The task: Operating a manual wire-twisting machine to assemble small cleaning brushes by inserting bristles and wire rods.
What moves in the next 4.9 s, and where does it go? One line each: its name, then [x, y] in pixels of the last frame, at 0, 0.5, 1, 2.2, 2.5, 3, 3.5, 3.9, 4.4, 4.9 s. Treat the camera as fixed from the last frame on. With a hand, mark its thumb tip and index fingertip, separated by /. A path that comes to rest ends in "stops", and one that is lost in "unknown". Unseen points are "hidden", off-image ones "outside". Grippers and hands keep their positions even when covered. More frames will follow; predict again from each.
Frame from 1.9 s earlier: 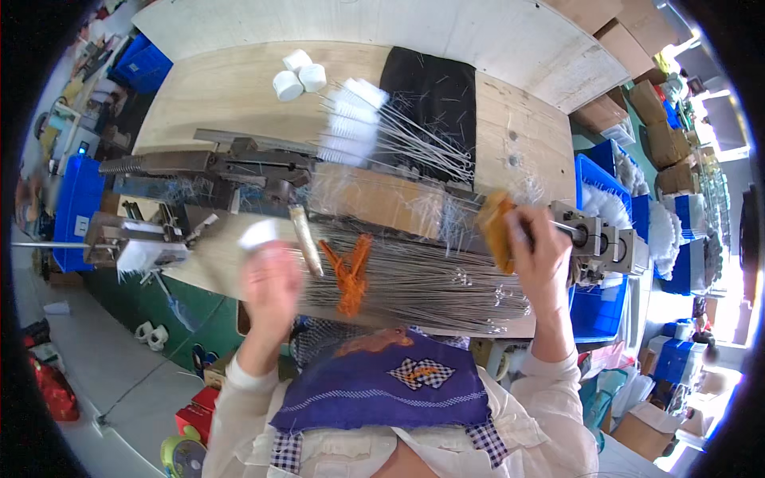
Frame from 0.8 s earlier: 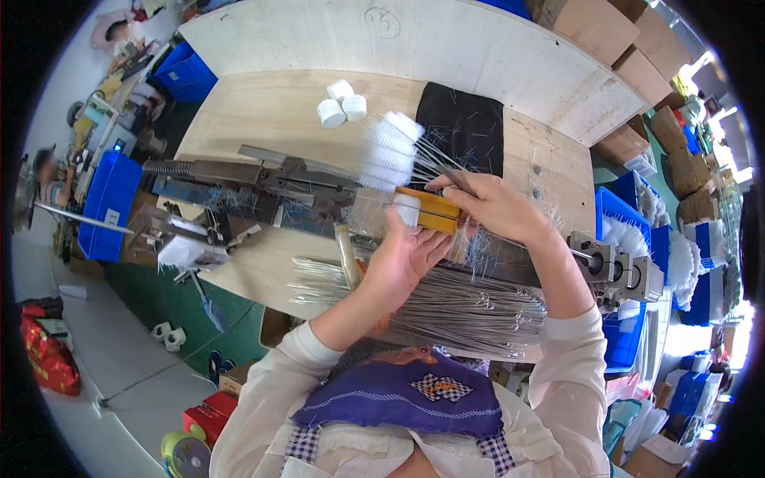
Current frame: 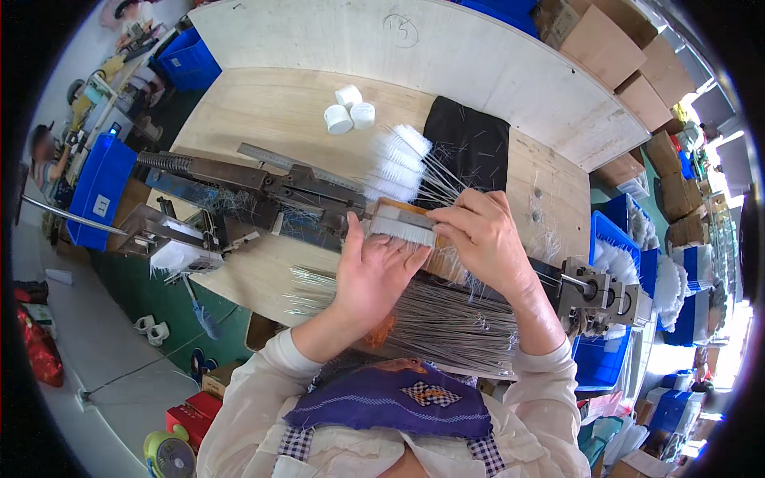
yellow grooved block: [404, 213] [404, 213] [404, 238] [429, 261] [429, 261] [429, 261] [429, 261] [429, 261] [429, 261] hidden
flat metal scraper: [415, 220] [426, 210] [436, 229] [643, 345] [667, 394] [518, 277] [495, 211] [556, 266] [375, 219] [392, 264]
machine clamp lever: [353, 273] [353, 273] [353, 273] [353, 273] [353, 273] [379, 260] [304, 247] [304, 247] [284, 250] [351, 265]
white bristle tuft: [402, 228] [403, 226] [406, 222] [429, 234] [429, 234] [429, 234] [422, 191] hidden hidden hidden
hairpin wire rod: [540, 274] [540, 274] [540, 274] [540, 274] [540, 274] [494, 255] [469, 211] hidden hidden hidden
hairpin wire rod: hidden hidden hidden [564, 322] [555, 353] [412, 245] [466, 327] [513, 267] [514, 266] [520, 266]
left hand: [346, 213]/[410, 214] [331, 217]/[401, 213] [369, 224]/[395, 223] [242, 296]/[205, 279] [478, 376]/[480, 366] [385, 279]/[384, 313] [392, 335]/[379, 339] [486, 270]/[464, 272] [291, 237]/[318, 255] [335, 279]/[330, 289]
right hand: [445, 232]/[439, 220] [444, 235]/[443, 212] [443, 258]/[442, 237] [633, 325]/[625, 324] [639, 362]/[636, 341] [532, 276]/[529, 264] [513, 220]/[508, 208] [557, 271]/[557, 257] [394, 228]/[390, 217] [413, 255]/[407, 240]

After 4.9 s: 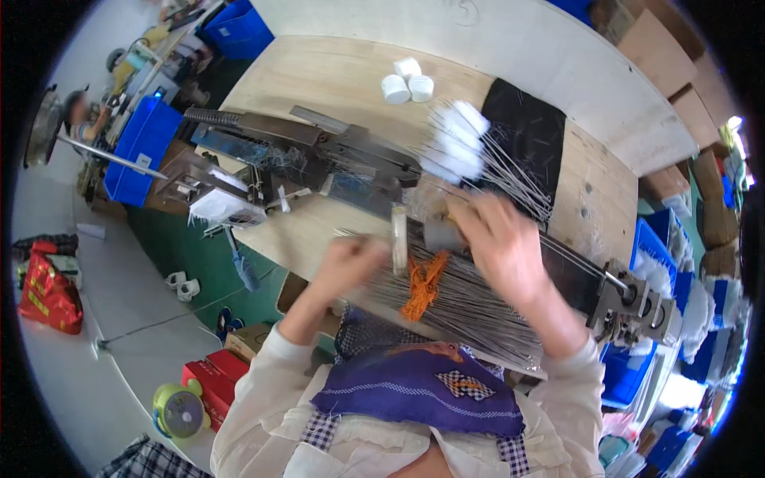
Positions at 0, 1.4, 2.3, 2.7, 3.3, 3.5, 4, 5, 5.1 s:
yellow grooved block: hidden [498, 217] [467, 194] [467, 182] [474, 184] [478, 184] [495, 227] [484, 234] [484, 234]
flat metal scraper: [443, 234] [484, 198] [465, 187] [472, 193] [474, 196] [494, 207] [521, 302] [690, 342] [682, 331]
white bristle tuft: hidden [467, 197] [458, 199] [463, 199] [458, 193] [462, 191] [497, 210] stops
hairpin wire rod: hidden hidden hidden hidden hidden hidden hidden [592, 324] [557, 312]
left hand: [380, 246]/[374, 255] [454, 198]/[462, 222] [401, 184]/[465, 187] [401, 179]/[463, 184] [388, 179]/[453, 186] [398, 172]/[458, 185] [455, 224]/[467, 211] [301, 269]/[260, 235] [339, 281]/[300, 229]
right hand: [466, 228]/[461, 211] [509, 216]/[498, 194] [493, 195]/[492, 191] [498, 206]/[495, 199] [493, 231]/[491, 198] [489, 235]/[491, 195] [532, 316]/[536, 295] [677, 319]/[680, 317] [668, 310]/[675, 307]

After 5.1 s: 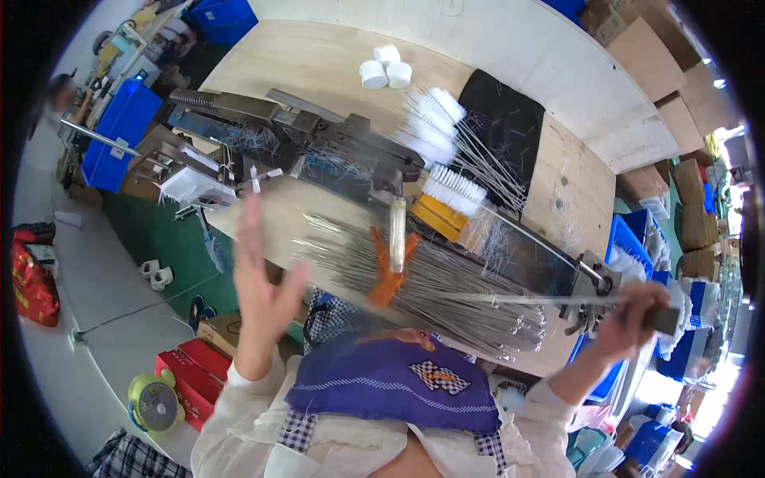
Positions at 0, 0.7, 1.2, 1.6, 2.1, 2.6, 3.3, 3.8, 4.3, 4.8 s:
yellow grooved block: [439, 216] [439, 216] [439, 216] [439, 216] [439, 216] [412, 193] [559, 251] [484, 175] [447, 188] [419, 158]
flat metal scraper: [661, 319] [531, 250] [513, 170] [583, 244] [386, 166] [401, 214] [583, 261] [544, 212] [496, 163] [416, 180]
machine clamp lever: [397, 234] [380, 202] [303, 178] [303, 178] [293, 182] [356, 217] stops
white bristle tuft: [454, 189] [454, 189] [453, 138] hidden hidden hidden hidden hidden hidden hidden
white bristle tuft: hidden hidden hidden hidden hidden hidden [395, 225] [430, 166] [427, 179] [412, 169]
hairpin wire rod: [526, 233] [509, 222] [488, 170] hidden hidden hidden hidden hidden hidden hidden
hairpin wire rod: [526, 299] [374, 128] [426, 298] [518, 242] [520, 227] stops
left hand: [295, 265]/[254, 212] [383, 230]/[387, 265] [330, 271]/[330, 287] [489, 241]/[477, 240] [300, 176]/[339, 187] [324, 220]/[327, 230] [398, 244]/[393, 271] [427, 181]/[433, 205] [419, 181]/[446, 197] [359, 158]/[427, 164]
right hand: [646, 297]/[653, 294] [547, 251]/[544, 232] [535, 188]/[529, 170] [584, 245]/[582, 231] [407, 181]/[400, 162] [428, 209]/[418, 193] [562, 249]/[568, 243] [514, 193]/[500, 165] [474, 181]/[463, 175] [441, 197]/[427, 174]

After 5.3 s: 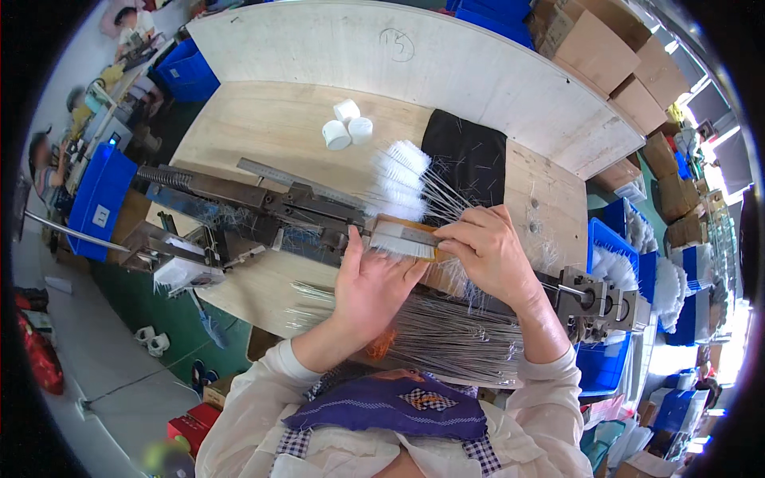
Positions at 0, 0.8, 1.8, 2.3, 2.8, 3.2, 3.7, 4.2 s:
yellow grooved block: [406, 231] [401, 225] [433, 271] stops
flat metal scraper: [420, 237] [391, 249] [471, 333] [488, 333] [669, 355] [602, 302] [498, 286] [473, 236]
machine clamp lever: [349, 283] [349, 283] [349, 283] [349, 283] [349, 283] [349, 283] [361, 271] [346, 289]
white bristle tuft: [402, 244] [395, 238] [428, 249] [428, 249] [428, 249] [428, 249] [428, 249] [420, 198]
hairpin wire rod: [544, 281] [544, 281] [544, 281] [544, 281] [544, 281] [544, 281] [495, 271] [477, 219]
hairpin wire rod: hidden hidden hidden hidden [575, 346] [441, 265] [408, 225] [334, 310]
left hand: [351, 227]/[411, 225] [345, 224]/[406, 219] [415, 272]/[423, 258] [200, 321]/[179, 311] [231, 313]/[192, 295] [389, 342]/[392, 334] [372, 301]/[375, 331] [290, 347]/[296, 355]
right hand: [448, 242]/[444, 235] [426, 254]/[424, 248] [482, 338]/[479, 321] [492, 340]/[494, 330] [655, 344]/[645, 338] [579, 289]/[579, 277] [513, 287]/[511, 275] [491, 246]/[489, 232]

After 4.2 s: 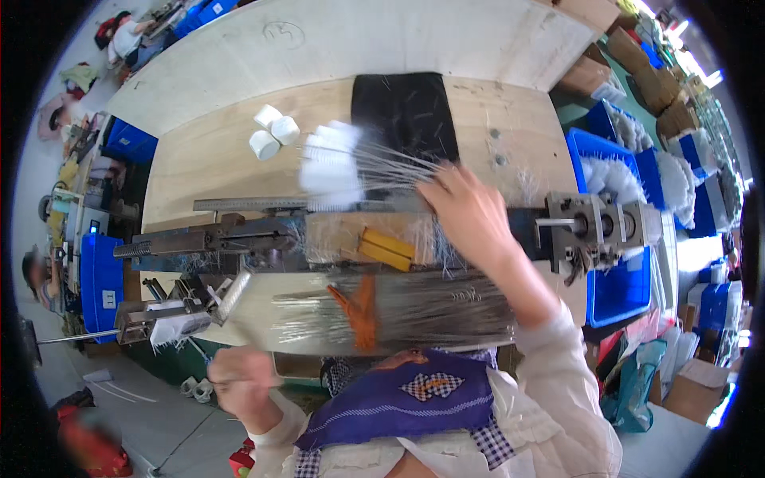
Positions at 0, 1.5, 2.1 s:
yellow grooved block: [386, 249] [357, 245] [485, 262]
flat metal scraper: [412, 197] [349, 285] [506, 259]
hairpin wire rod: [245, 335] [445, 232] [445, 232]
left hand: [256, 367]/[266, 373] [268, 301]/[285, 305] [243, 321]/[264, 330]
right hand: [437, 200]/[429, 186] [364, 267]/[350, 256] [491, 253]/[495, 243]

